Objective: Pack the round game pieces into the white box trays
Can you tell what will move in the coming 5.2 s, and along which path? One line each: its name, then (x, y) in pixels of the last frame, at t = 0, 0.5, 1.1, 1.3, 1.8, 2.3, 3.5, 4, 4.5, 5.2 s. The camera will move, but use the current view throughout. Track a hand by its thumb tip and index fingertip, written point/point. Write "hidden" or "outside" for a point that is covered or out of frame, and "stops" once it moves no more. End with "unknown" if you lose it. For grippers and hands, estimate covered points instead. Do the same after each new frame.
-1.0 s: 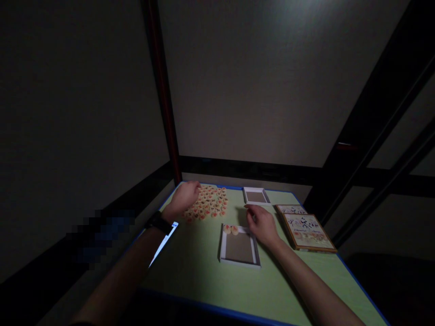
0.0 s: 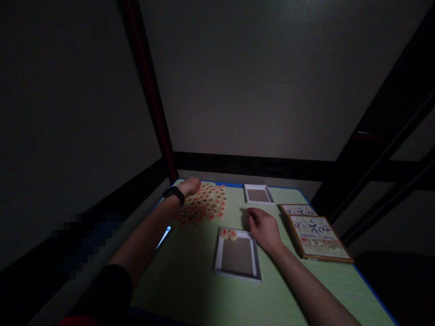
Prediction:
round wooden chess piece: hidden hidden hidden (218, 183) (243, 212) (237, 220) (223, 242) stops
round wooden chess piece: hidden hidden hidden hidden hidden (220, 204) (222, 214) (222, 211) (226, 210) (233, 220)
left hand: (194, 192)/(198, 191) (196, 190)/(199, 190) (200, 190)/(203, 190) (216, 185)/(219, 185) (238, 213)/(246, 210) (224, 206)/(218, 202) (225, 216)/(225, 219) (225, 214)/(228, 213) (231, 216)/(230, 207) (232, 222)/(237, 216)
right hand: (251, 216)/(245, 213) (250, 217)/(244, 213) (251, 217)/(244, 213) (251, 208)/(246, 205) (242, 213)/(239, 206) (233, 227)/(232, 216) (224, 247)/(223, 243) (224, 246)/(222, 243) (232, 227)/(231, 220) (235, 224)/(232, 217)

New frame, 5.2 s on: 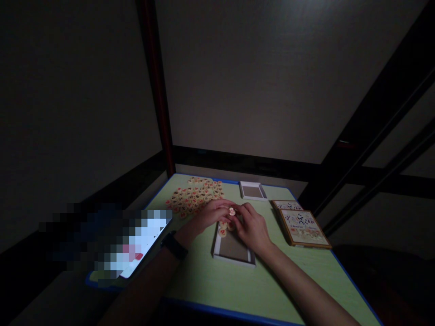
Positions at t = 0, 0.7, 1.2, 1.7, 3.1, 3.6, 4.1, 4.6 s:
round wooden chess piece: (232, 212) (222, 230) stops
left hand: (232, 213)/(237, 208) (222, 201)/(225, 202) (224, 202)/(225, 200) (224, 202)/(226, 201) (182, 213)/(182, 212) (183, 210)/(184, 210) (183, 212)/(183, 215) (183, 194)/(185, 197)
right hand: (233, 216)/(230, 209) (221, 235)/(219, 228) (222, 236)/(220, 230) (223, 235)/(220, 229) (246, 208)/(240, 205) stops

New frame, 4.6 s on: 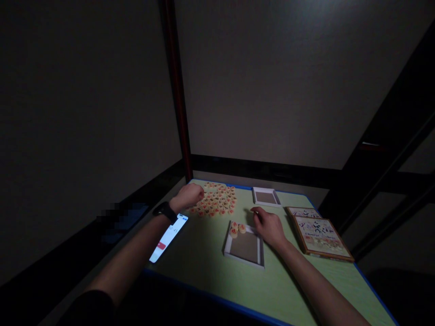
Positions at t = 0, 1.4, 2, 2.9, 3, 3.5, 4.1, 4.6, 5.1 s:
round wooden chess piece: hidden hidden (249, 205) (255, 208) (254, 206) (249, 208) (249, 209) (242, 236) (241, 234)
round wooden chess piece: hidden hidden hidden (238, 202) (239, 201) (245, 209) (248, 213) (242, 239) (241, 238)
left hand: (199, 197)/(201, 200) (230, 211)/(230, 210) (248, 205)/(250, 208) (246, 204)/(243, 200) (245, 203)/(244, 199) (247, 204)/(248, 204) (249, 205)/(250, 208) (234, 197)/(238, 202) (235, 199)/(240, 204)
right hand: (256, 215)/(251, 212) (256, 215)/(251, 211) (252, 206)/(249, 202) (253, 209)/(254, 203) (252, 209)/(253, 203) (250, 209)/(247, 202) (249, 212)/(245, 207) (247, 239)/(239, 237) (246, 239)/(234, 226)

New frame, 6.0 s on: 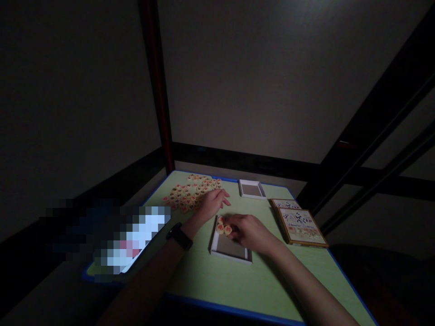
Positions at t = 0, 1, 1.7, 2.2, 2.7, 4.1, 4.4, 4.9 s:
left hand: (224, 193)/(229, 198) (207, 185)/(208, 190) (200, 197)/(202, 199) (217, 231)/(225, 231) unknown
right hand: (235, 234)/(223, 227) (246, 204)/(243, 201) (244, 206)/(241, 203) (244, 206)/(241, 204) (243, 207)/(240, 204) (242, 208)/(239, 206) stops

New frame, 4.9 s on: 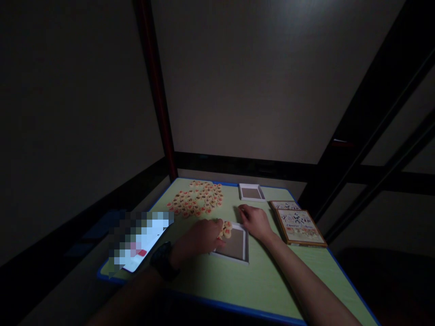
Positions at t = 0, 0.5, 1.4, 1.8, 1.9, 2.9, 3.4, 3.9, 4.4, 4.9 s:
round wooden chess piece: (220, 237) (219, 239) (219, 239) (219, 239) (219, 241) (219, 238) (219, 239) (220, 241) (221, 242) (224, 246)
left hand: (222, 243)/(220, 232) (225, 226)/(217, 224) (213, 210)/(213, 215) stops
right hand: (241, 211)/(238, 211) (240, 211)/(237, 210) (230, 211)/(226, 211) (220, 242)/(212, 237) (219, 243)/(213, 238) (223, 245)/(217, 234) (217, 246)/(216, 236) (219, 250)/(216, 237) (218, 250)/(218, 247) (226, 253)/(220, 252)

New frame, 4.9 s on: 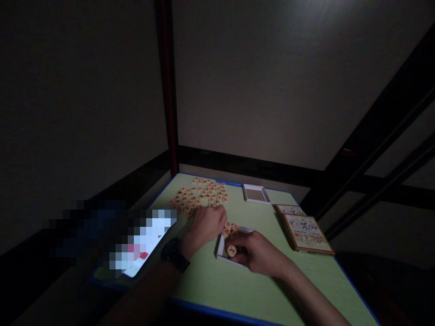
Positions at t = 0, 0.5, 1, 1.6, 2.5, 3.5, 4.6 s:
round wooden chess piece: (231, 250) (228, 244) (228, 248) (231, 249) (225, 241) stops
left hand: (222, 212)/(220, 217) (222, 213)/(221, 218) (222, 214)/(221, 218) (223, 214)/(221, 218) (223, 215)/(221, 219) (202, 197)/(199, 200) (202, 214)/(204, 215)
right hand: (234, 258)/(228, 258) (233, 250)/(224, 241) (232, 248)/(229, 247) (234, 255)/(234, 252) (230, 247)/(224, 240) (256, 232)/(244, 222) (253, 228)/(244, 226)

